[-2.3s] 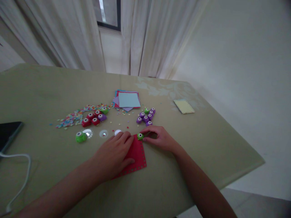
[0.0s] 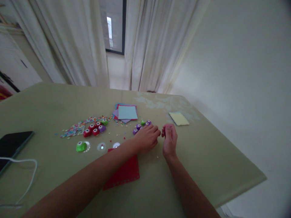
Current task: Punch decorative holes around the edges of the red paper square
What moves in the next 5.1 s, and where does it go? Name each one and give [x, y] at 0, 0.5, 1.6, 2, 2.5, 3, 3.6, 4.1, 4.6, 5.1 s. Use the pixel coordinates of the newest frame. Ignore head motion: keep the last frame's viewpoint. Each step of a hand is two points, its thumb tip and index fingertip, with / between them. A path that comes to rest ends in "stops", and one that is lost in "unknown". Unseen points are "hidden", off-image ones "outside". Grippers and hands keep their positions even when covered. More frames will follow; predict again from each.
red paper square: [122, 169] [122, 169] [122, 169] [122, 169] [122, 169] [116, 171] [116, 171] [116, 171] [115, 170] [116, 168]
green craft punch: hidden hidden hidden [134, 149] [144, 141] [141, 134] stops
green craft punch: [81, 147] [81, 147] [81, 147] [81, 147] [81, 147] [86, 144] [123, 162] [123, 167] [137, 147] [136, 146]
left hand: [156, 138]/[158, 137] [148, 143]/[153, 142] [159, 141]/[159, 138] [131, 135]/[133, 140] [120, 170]/[126, 159] [88, 146]/[90, 144] [118, 170]/[119, 158] [118, 179]/[121, 154] [112, 168]/[114, 152] [113, 169]/[119, 153]
right hand: [167, 124]/[163, 130] [127, 153]/[128, 138] [132, 150]/[132, 133] [137, 144]/[137, 140] [142, 141]/[139, 140] [142, 138]/[140, 135] [115, 176]/[115, 159] [117, 177]/[117, 162] [136, 151]/[132, 143] [136, 150]/[131, 142]

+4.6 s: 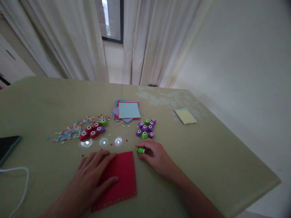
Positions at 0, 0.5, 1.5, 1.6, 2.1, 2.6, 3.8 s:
red paper square: [117, 179] [117, 178] [114, 168] [114, 167] [114, 164] [113, 158] [114, 156]
green craft punch: [141, 151] [139, 150] [134, 156] [134, 157] [133, 158] [131, 162] [131, 163]
left hand: [114, 174]/[115, 156] [115, 177]/[121, 158] [112, 170]/[117, 155] [111, 167]/[117, 154] [112, 166]/[116, 151] [111, 166]/[116, 148] [112, 165]/[117, 147]
right hand: [140, 156]/[136, 147] [140, 154]/[134, 145] [134, 161]/[131, 153] [134, 163]/[131, 154] [133, 165]/[131, 156] [133, 167]/[128, 160] [133, 167]/[129, 160]

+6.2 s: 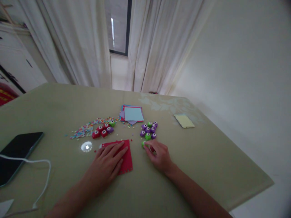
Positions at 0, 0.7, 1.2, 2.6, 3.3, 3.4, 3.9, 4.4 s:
green craft punch: [144, 144] [141, 137] stops
purple craft punch: [110, 130] [126, 143] [140, 155] [135, 153] [133, 159] stops
left hand: [120, 158]/[128, 148] [124, 168]/[128, 151] [123, 164]/[128, 148] [124, 164]/[127, 147] [123, 161]/[126, 145] stops
right hand: [145, 146]/[144, 145] [113, 132]/[112, 132] [141, 155]/[137, 153] [137, 157]/[135, 151] [135, 162]/[132, 156] [135, 163]/[131, 157] stops

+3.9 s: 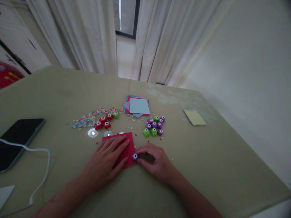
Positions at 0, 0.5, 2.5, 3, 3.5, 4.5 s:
red paper square: [120, 151] [120, 152] [116, 150] [121, 149] [122, 160] [121, 151]
purple craft punch: [135, 157] [136, 157] hidden [142, 150] [151, 138] [151, 138]
red craft punch: [107, 125] [107, 125] [107, 125] [107, 125] [107, 125] [140, 154]
left hand: [125, 156]/[130, 140] [125, 156]/[130, 141] [154, 145]/[158, 137] [123, 151]/[126, 136] [127, 170]/[132, 144] [126, 161]/[128, 138]
right hand: [138, 159]/[135, 155] [138, 161]/[135, 156] [139, 162]/[133, 158] [144, 150]/[141, 148] [120, 137]/[114, 132] [140, 159]/[139, 152]

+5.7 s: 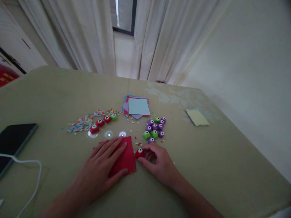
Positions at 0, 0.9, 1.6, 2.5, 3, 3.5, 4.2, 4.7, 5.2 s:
red craft punch: [140, 153] [138, 154] [135, 159] [135, 160] hidden hidden hidden [154, 136] [154, 136]
red craft punch: [107, 119] [107, 119] [107, 119] [107, 119] [107, 119] [107, 119] [107, 119] [106, 119] [129, 133]
left hand: [126, 167]/[128, 143] [125, 164]/[127, 142] [124, 164]/[127, 141] [125, 161]/[129, 141] [167, 163]/[170, 147] [155, 155]/[160, 145] [123, 161]/[132, 148] [127, 169]/[132, 149] [123, 163]/[126, 150]
right hand: [138, 159]/[139, 153] [138, 159]/[138, 152] [137, 162]/[133, 154] [138, 165]/[133, 153] [155, 164]/[169, 141] [134, 164]/[130, 157] [152, 137]/[149, 132] [105, 121]/[103, 116] [148, 150]/[144, 149]

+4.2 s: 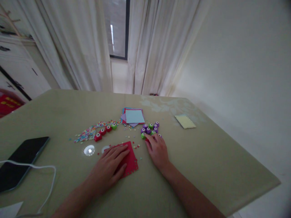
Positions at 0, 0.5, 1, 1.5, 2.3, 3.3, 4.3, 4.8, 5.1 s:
red paper square: [122, 160] [122, 161] [123, 159] [129, 164] [129, 165] [129, 164] [116, 156] stops
red craft punch: [109, 128] [108, 129] [127, 137] [127, 137] [127, 137] [127, 137] [127, 137] [128, 136] [137, 144]
left hand: [123, 163]/[130, 151] [127, 170]/[131, 152] [124, 161]/[126, 153] [129, 173]/[130, 160] [129, 174]/[130, 161] [132, 173]/[133, 161] [118, 159]/[115, 145] [120, 160]/[124, 146] [124, 165]/[124, 146]
right hand: [147, 141]/[144, 136] [107, 130]/[105, 126] [143, 146]/[140, 147] [139, 156]/[137, 153] [139, 161]/[138, 159] [138, 162]/[139, 163] [141, 146]/[140, 147] [126, 138]/[127, 135] [136, 148]/[136, 144]

